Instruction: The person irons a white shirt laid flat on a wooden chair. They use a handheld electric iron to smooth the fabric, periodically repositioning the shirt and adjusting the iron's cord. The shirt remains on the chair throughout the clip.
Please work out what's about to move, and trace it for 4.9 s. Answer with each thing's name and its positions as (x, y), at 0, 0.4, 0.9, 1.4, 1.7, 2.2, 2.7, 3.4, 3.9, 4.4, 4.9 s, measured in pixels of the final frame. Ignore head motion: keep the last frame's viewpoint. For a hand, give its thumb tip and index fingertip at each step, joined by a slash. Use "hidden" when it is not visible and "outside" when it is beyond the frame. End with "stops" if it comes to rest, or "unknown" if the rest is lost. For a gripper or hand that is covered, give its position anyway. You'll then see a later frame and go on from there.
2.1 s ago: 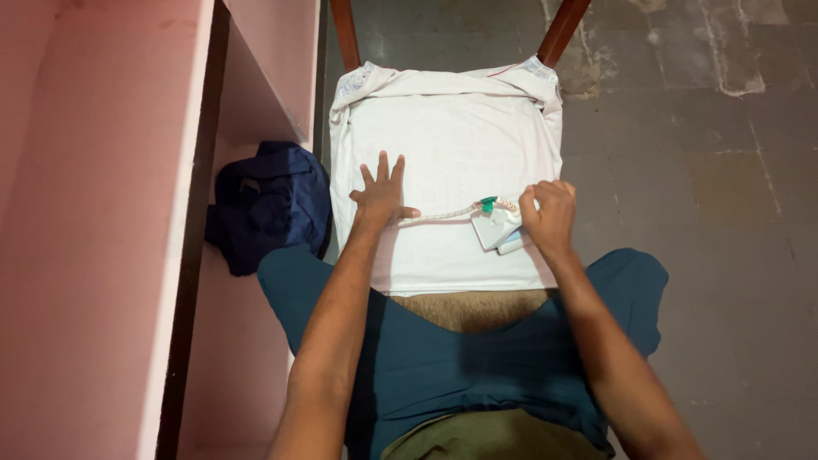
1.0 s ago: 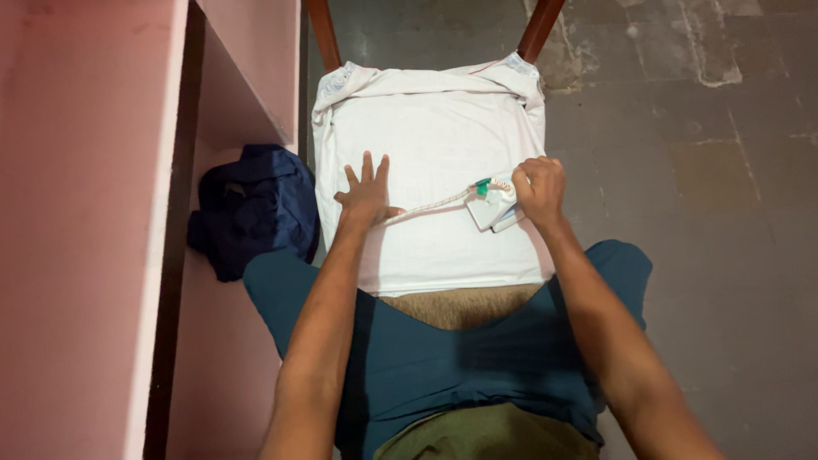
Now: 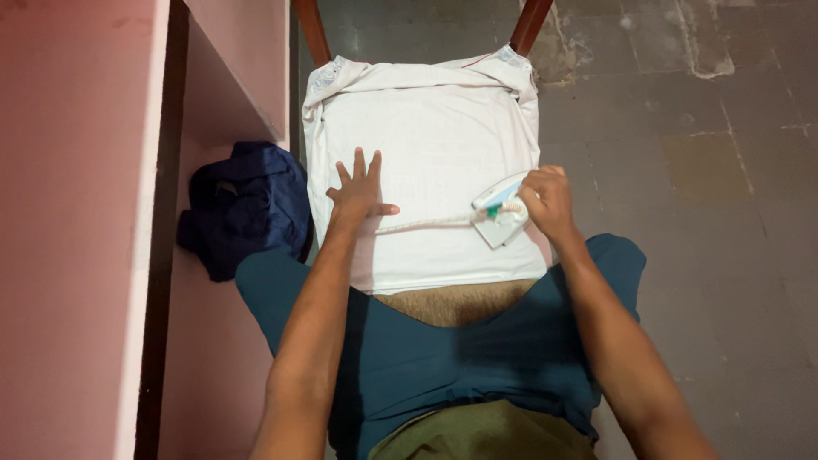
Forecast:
white and blue electric iron: (509, 207) (514, 222) (534, 222) (528, 176) (529, 176) (531, 201) (517, 158) (507, 147) (515, 201) (530, 195) (503, 220)
right hand: (522, 190)/(522, 195) (522, 218)/(534, 195) (549, 216)/(559, 189) (541, 160)/(546, 145) (539, 156)/(549, 138) (543, 186)/(551, 171) (527, 139)/(536, 119) (519, 129)/(530, 109) (528, 189)/(538, 169) (545, 176)/(558, 161) (511, 209)/(524, 188)

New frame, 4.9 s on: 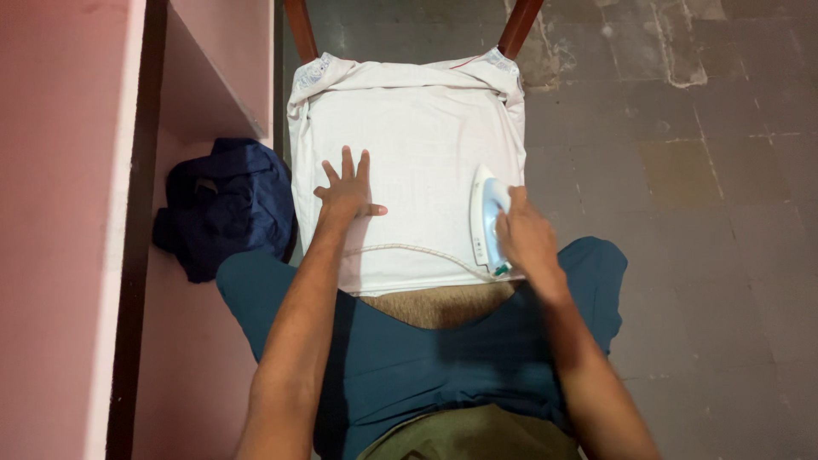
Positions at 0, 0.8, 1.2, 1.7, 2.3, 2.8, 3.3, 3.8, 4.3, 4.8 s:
white and blue electric iron: (493, 222) (496, 183) (443, 196) (487, 161) (488, 182) (514, 197) (508, 190) (493, 217) (482, 180) (485, 177)
right hand: (501, 211)/(514, 191) (507, 168)/(519, 149) (448, 180)/(456, 159) (501, 144)/(514, 122) (501, 164)/(518, 147) (528, 185)/(542, 170) (521, 172)/(536, 157) (506, 203)/(520, 186) (491, 163)/(505, 145) (493, 159)/(506, 137)

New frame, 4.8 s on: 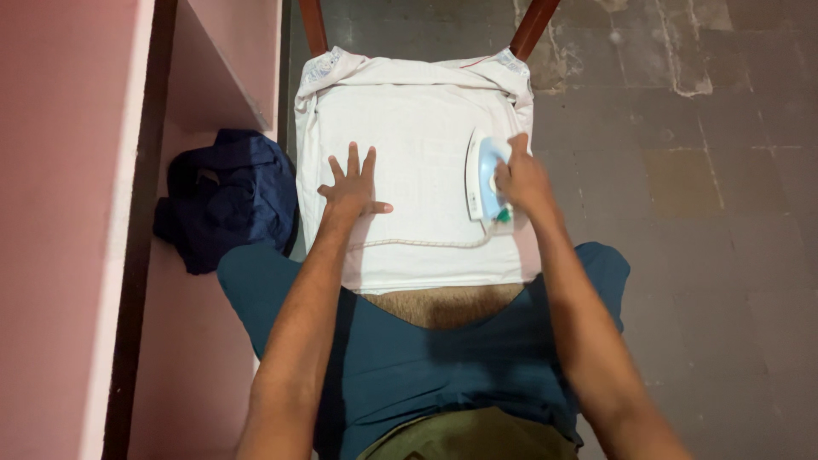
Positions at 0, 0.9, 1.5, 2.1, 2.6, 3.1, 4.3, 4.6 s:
white and blue electric iron: (489, 180) (467, 181) (445, 192) (448, 169) (444, 175) (443, 176) (423, 175) (425, 175)
white braided power cord: (427, 243) (427, 243) (427, 243) (421, 234) (448, 264) (466, 377) (440, 294) (440, 294)
left hand: (390, 213)/(371, 148) (390, 214)/(371, 149) (404, 183)/(393, 161) (468, 151)/(451, 125) (466, 173)/(454, 135) (463, 174)/(451, 135) (445, 153)/(427, 123) (423, 144)/(411, 125)
right hand: (499, 163)/(513, 142) (475, 165)/(487, 143) (450, 175)/(464, 156) (421, 237)/(424, 225) (387, 262)/(389, 258) (486, 364)/(489, 362) (443, 215)/(452, 216) (425, 168)/(453, 139)

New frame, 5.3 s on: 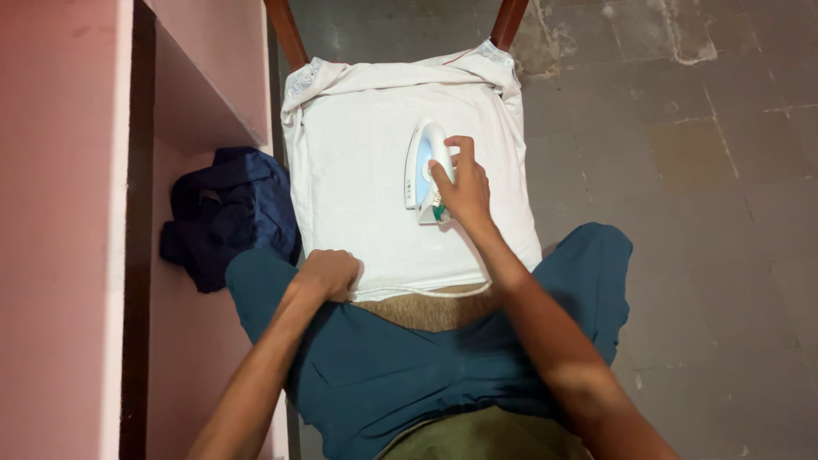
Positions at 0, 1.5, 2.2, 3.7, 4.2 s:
white and blue electric iron: (429, 171) (445, 168) (420, 197) (343, 196) (342, 213)
white braided power cord: (424, 293) (405, 355) (374, 321) stops
left hand: (345, 293)/(346, 283) (399, 368)/(387, 358) (409, 195)/(400, 175) (344, 172)/(333, 147) (337, 186)/(325, 162)
right hand: (431, 165)/(450, 141) (446, 165)/(461, 132) (414, 193)/(435, 170) (467, 194)/(481, 169) (467, 189)/(484, 162)

